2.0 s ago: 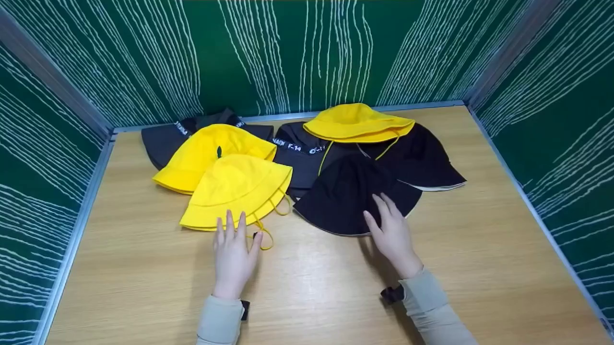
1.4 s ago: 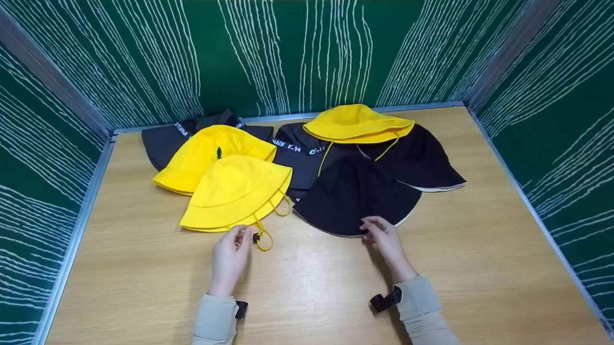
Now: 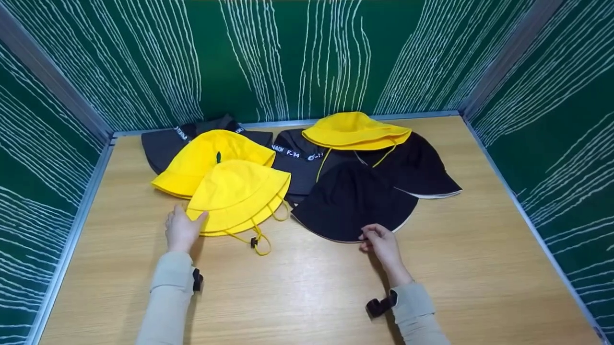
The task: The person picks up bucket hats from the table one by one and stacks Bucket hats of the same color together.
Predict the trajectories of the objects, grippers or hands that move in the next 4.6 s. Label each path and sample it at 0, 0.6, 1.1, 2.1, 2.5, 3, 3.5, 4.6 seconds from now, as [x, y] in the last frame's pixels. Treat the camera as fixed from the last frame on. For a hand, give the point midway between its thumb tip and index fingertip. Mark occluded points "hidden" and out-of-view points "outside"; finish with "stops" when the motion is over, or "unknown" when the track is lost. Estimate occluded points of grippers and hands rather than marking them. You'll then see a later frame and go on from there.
yellow bucket hat: [239, 197] [238, 198] [239, 197] [237, 179] [252, 183] [275, 209] [283, 228] [275, 237]
left hand: [205, 206] [205, 209] [204, 210] [208, 191] [218, 196] [234, 217] [242, 229] [239, 241]
right hand: [376, 229] [376, 228] [376, 229] [375, 228] [374, 227] [367, 203] [340, 229] [334, 237]

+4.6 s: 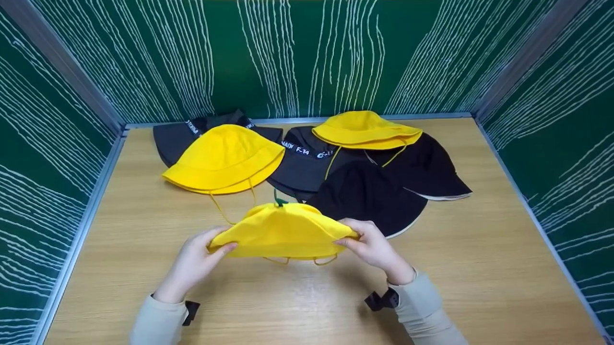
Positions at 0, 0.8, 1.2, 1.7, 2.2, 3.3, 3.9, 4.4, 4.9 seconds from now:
yellow bucket hat: [284, 232] [259, 242] [251, 245] stops
left hand: [248, 235] [226, 237] [217, 236] [215, 237] [216, 237] [217, 237] [211, 216] [192, 189] [191, 185]
right hand: [343, 235] [317, 238] [305, 236] stops

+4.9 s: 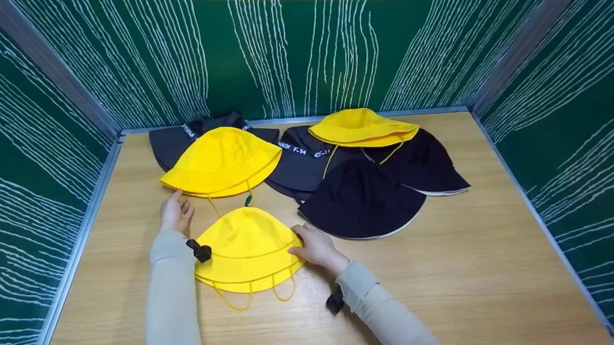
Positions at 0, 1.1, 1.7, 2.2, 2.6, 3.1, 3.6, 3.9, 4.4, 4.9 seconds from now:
yellow bucket hat: [223, 162] [222, 161] [225, 167] [219, 157] [210, 145] [194, 125] [198, 139] [210, 155] [220, 162] [239, 170]
left hand: [189, 189] [185, 184] [198, 185] [195, 168] [194, 154] [173, 145] [171, 163] [180, 177] [190, 184] [206, 191]
right hand: [301, 238] [302, 239] [301, 238] [302, 238] [302, 237] [302, 239] [303, 239] [302, 237] [325, 177] [317, 170]

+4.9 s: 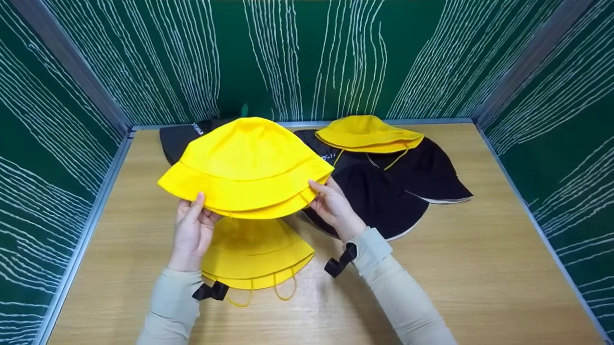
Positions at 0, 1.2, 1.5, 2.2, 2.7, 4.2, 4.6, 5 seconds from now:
yellow bucket hat: [248, 168] [261, 205] [262, 204] [249, 208] [237, 224] [249, 241] stops
left hand: [215, 185] [234, 192] [236, 196] [229, 196] [216, 206] [225, 216] [215, 229] [215, 229]
right hand: [323, 172] [320, 186] [322, 184] [320, 188] [298, 214] [301, 226] stops

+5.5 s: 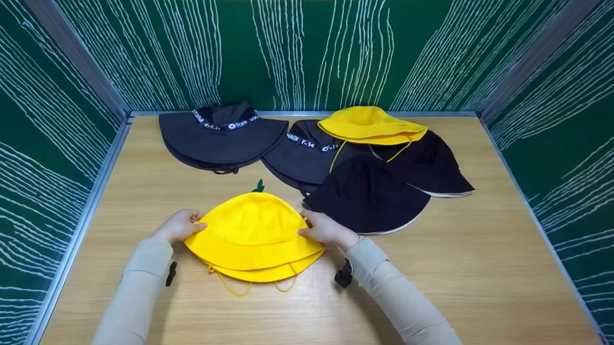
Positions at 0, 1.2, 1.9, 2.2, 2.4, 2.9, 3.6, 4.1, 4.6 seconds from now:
left hand: [219, 221] [240, 196] [279, 202] [283, 206] [284, 211] [287, 217] stops
right hand: [309, 224] [311, 227] [312, 226] [334, 198] [358, 169] [399, 142] [395, 137] [392, 134] [394, 128]

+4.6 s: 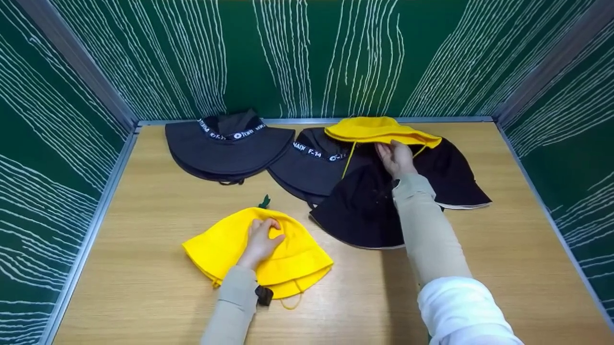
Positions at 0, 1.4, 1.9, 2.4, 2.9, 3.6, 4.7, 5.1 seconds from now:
yellow bucket hat: [381, 131] [368, 93] [358, 116] [345, 129] [322, 113] [319, 126] [301, 188] [293, 199]
right hand: [405, 136] [419, 113] [409, 131] [393, 144] [391, 160] [403, 140] [363, 177] [357, 190]

